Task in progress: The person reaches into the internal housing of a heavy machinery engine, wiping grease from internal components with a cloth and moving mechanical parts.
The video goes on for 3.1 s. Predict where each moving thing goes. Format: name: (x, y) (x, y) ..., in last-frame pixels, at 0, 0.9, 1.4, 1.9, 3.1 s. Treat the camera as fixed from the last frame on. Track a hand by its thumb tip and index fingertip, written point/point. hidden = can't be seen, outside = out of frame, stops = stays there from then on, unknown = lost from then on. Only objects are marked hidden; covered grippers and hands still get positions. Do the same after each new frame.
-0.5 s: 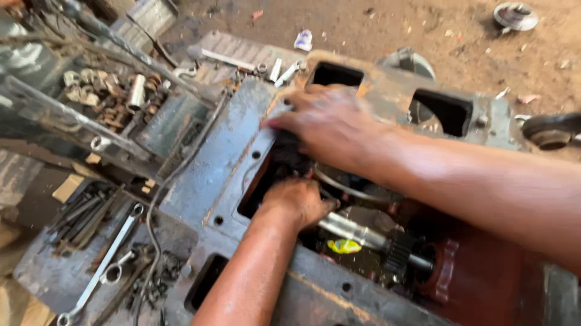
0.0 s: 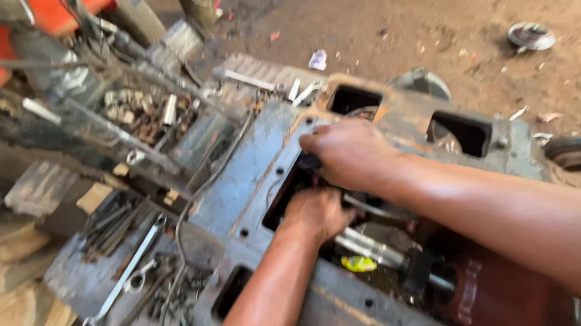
dark greasy cloth rag: (310, 168) (308, 166) (307, 186) (306, 177) (292, 194)
left hand: (363, 214)/(338, 202) (296, 151)/(300, 141) (295, 154)/(295, 142) (288, 154)/(286, 142) (285, 152)/(280, 135)
right hand: (317, 172)/(308, 154) (326, 143)/(324, 140) (311, 172)/(309, 167) (311, 162)/(304, 159) (290, 208)/(299, 215)

